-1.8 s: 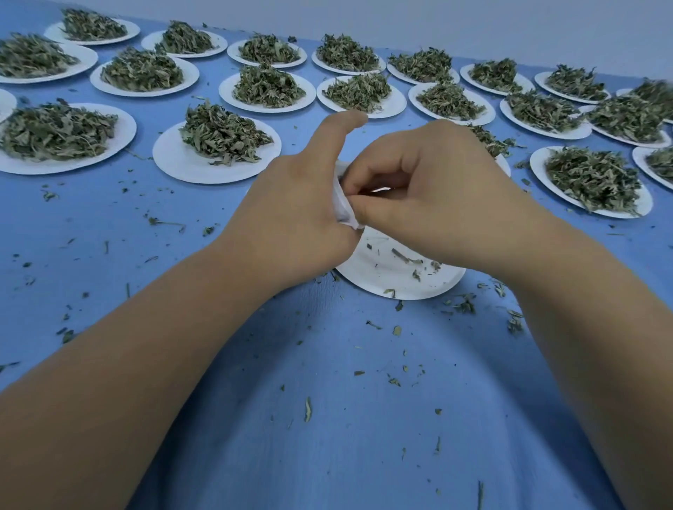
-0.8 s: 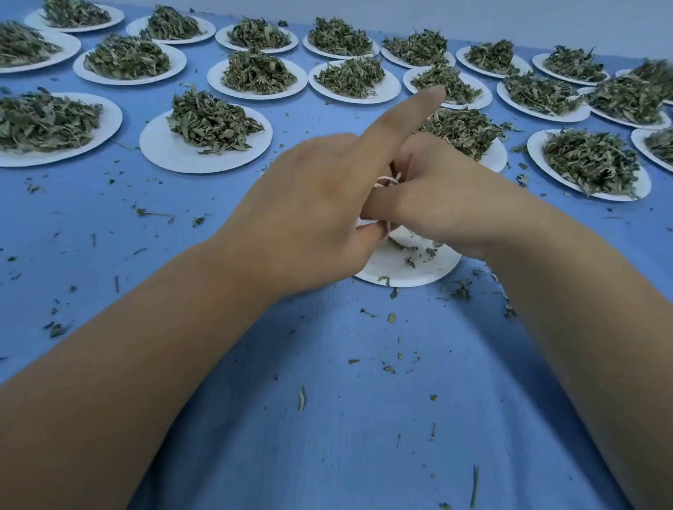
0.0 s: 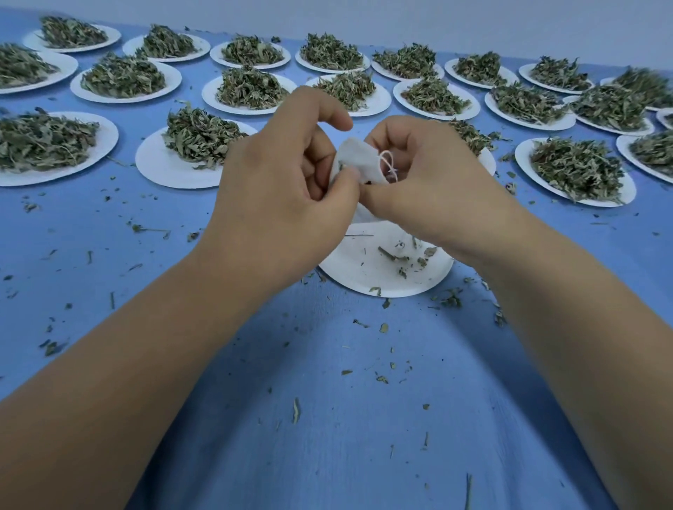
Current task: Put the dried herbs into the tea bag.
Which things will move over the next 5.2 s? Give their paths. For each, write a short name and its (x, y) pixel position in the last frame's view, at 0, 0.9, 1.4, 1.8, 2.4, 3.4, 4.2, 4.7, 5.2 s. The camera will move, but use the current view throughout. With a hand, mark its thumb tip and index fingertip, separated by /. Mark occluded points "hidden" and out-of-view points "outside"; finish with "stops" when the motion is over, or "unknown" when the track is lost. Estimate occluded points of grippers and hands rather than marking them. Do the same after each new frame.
white drawstring tea bag: (357, 170) (334, 181) (346, 176) (345, 176) (361, 199) (338, 189) (317, 169) (323, 155) (326, 158)
pinch of dried herb scraps: (408, 256) (408, 256) (408, 256) (408, 256) (404, 248) (398, 261) (327, 170) hidden hidden
left hand: (344, 166)/(344, 126) (317, 177)/(324, 127) (342, 166)/(352, 126) (324, 173)/(342, 141) (356, 166)/(369, 154) (332, 212)/(345, 167) (336, 192)/(303, 176) (323, 182)/(293, 162) (328, 187)/(297, 168)
right hand: (345, 190)/(361, 177) (335, 212)/(335, 160) (338, 182)/(359, 163) (336, 184)/(359, 160) (386, 255)/(383, 239) (399, 259)/(384, 258) (344, 169)/(330, 166) (401, 235)/(395, 232) (368, 127)/(367, 137)

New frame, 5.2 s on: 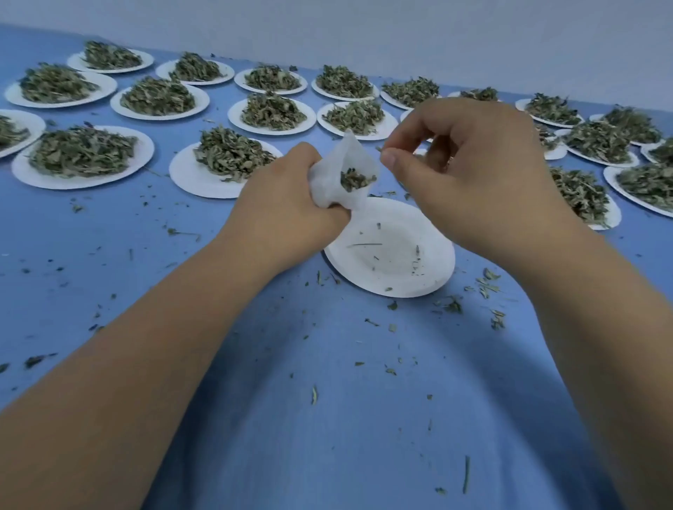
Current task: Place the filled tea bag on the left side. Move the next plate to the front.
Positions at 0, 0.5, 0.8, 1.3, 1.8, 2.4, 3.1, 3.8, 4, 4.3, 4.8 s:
white drawstring tea bag: (342, 177) (253, 110) (76, 103) outside outside outside outside hidden hidden hidden hidden
paper plate of dried herbs: (223, 166) (223, 166) (223, 166) (223, 166) (223, 166) (223, 166) (241, 163) (395, 244) (386, 246) stops
left hand: (346, 201)/(319, 184) (266, 129)/(251, 115) (66, 106)/(56, 87) outside outside outside (168, 154)/(175, 146) (310, 212)/(313, 209) (306, 215)/(311, 210) (340, 188)/(348, 173) outside
right hand: (387, 152)/(385, 161) (285, 196)/(269, 91) (40, 199)/(34, 127) outside outside (26, 81)/(63, 89) (254, 105)/(279, 141) (456, 181)/(451, 210) (455, 192)/(449, 218) (469, 193)/(460, 204) outside

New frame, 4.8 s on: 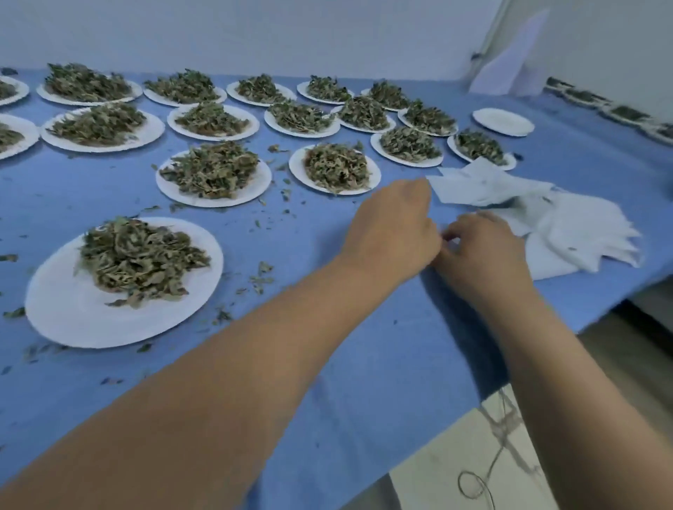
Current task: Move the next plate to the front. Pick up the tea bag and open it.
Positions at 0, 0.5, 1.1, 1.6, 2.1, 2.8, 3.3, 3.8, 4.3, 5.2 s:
white drawstring tea bag: (463, 189) (452, 184) (381, 175) (335, 180) outside outside outside outside outside outside
left hand: (417, 220)/(417, 210) (399, 235)/(409, 237) (392, 196)/(370, 171) (316, 186)/(300, 152) outside (22, 215)/outside (2, 233)/outside (2, 251)/(3, 188) outside/(10, 199) outside
right hand: (444, 240)/(446, 253) (453, 218)/(456, 217) (407, 185)/(398, 173) (377, 157)/(377, 144) (32, 234)/(20, 172) outside outside outside outside outside

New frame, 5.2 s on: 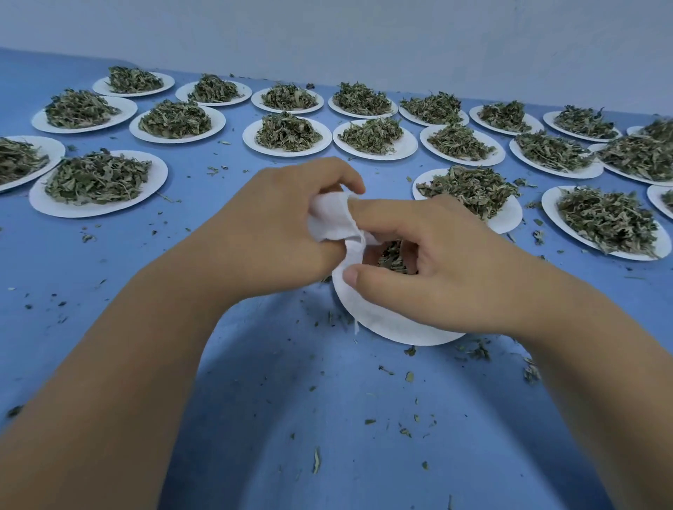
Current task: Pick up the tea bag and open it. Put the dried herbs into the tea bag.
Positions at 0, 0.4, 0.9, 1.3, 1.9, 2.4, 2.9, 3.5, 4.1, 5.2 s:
white drawstring tea bag: (334, 218) (332, 219) (326, 214) (351, 239) (289, 193) (354, 239) (365, 250) (365, 248) (357, 245) (369, 265)
clump of dried herbs: hidden hidden hidden (408, 257) (421, 214) (396, 234) (384, 235) hidden hidden hidden
clump of dried herbs: hidden hidden hidden hidden hidden hidden hidden hidden (401, 265) (399, 250)
left hand: (341, 238)/(369, 195) (344, 253)/(356, 216) (329, 230)/(334, 204) (346, 252)/(352, 228) (265, 201)/(286, 178) (357, 256)/(362, 218) (367, 269)/(361, 251) (361, 264)/(363, 249) (342, 246)/(348, 234) (362, 266)/(372, 236)
right hand: (350, 270)/(374, 264) (341, 252)/(361, 264) (370, 241)/(349, 234) (403, 271)/(388, 241) (418, 231)/(406, 199) (410, 246)/(400, 230) (386, 244)/(394, 235) (385, 244)/(387, 228) (405, 278)/(394, 251) (383, 269)/(398, 231)

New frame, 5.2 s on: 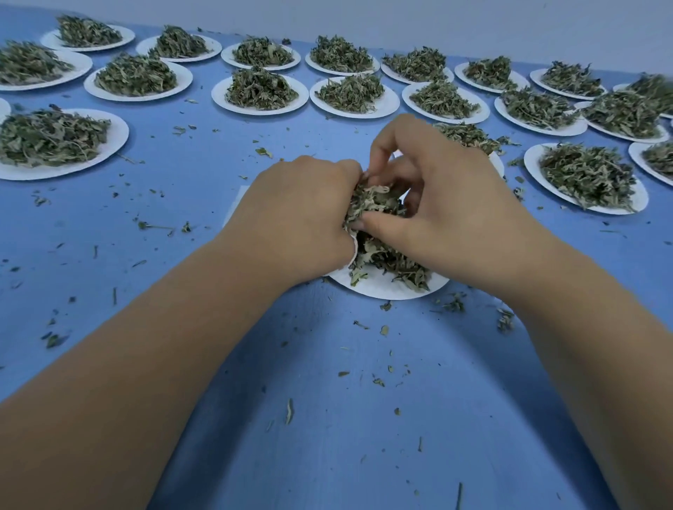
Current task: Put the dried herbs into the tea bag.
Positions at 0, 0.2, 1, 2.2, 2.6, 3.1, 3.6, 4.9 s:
white drawstring tea bag: (345, 223) (349, 222) (357, 228) (379, 158) (380, 151) (354, 152) (357, 157) (365, 155)
clump of dried herbs: (372, 202) (374, 196) (377, 193) (390, 187) (398, 184) (378, 181) (375, 190) (379, 183)
left hand: (337, 224)/(348, 193) (344, 222)/(344, 197) (340, 221)/(350, 198) (368, 195)/(364, 173) (367, 196)/(367, 193) (348, 188)/(347, 176) (365, 198)/(366, 189) (368, 191)/(346, 206)
right hand: (356, 222)/(371, 181) (360, 210)/(367, 189) (364, 206)/(379, 166) (372, 192)/(378, 179) (382, 195)/(393, 179) (371, 197)/(378, 170) (373, 190)/(377, 157) (372, 192)/(380, 163)

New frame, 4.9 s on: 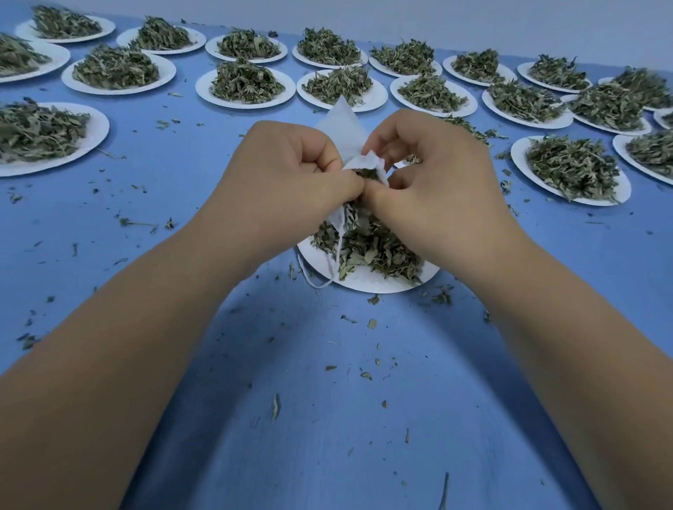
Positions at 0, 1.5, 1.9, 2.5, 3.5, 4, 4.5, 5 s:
white drawstring tea bag: (350, 147) (324, 170) (304, 164) (306, 170) (323, 179) (326, 183) (328, 189) (322, 181)
clump of dried herbs: (365, 176) (341, 171) (307, 157) hidden hidden hidden hidden hidden
left hand: (353, 184)/(332, 199) (330, 207)/(340, 74) (332, 210)/(338, 106) (318, 202)/(313, 173) (311, 193)/(303, 176) (323, 201)/(310, 184) (329, 202)/(323, 185) (338, 189)/(309, 189)
right hand: (358, 185)/(365, 156) (329, 168)/(345, 159) (299, 165)/(318, 144) (382, 157)/(355, 150) (338, 188)/(342, 172) (352, 183)/(369, 154) (343, 190)/(333, 191) (376, 207)/(310, 196)

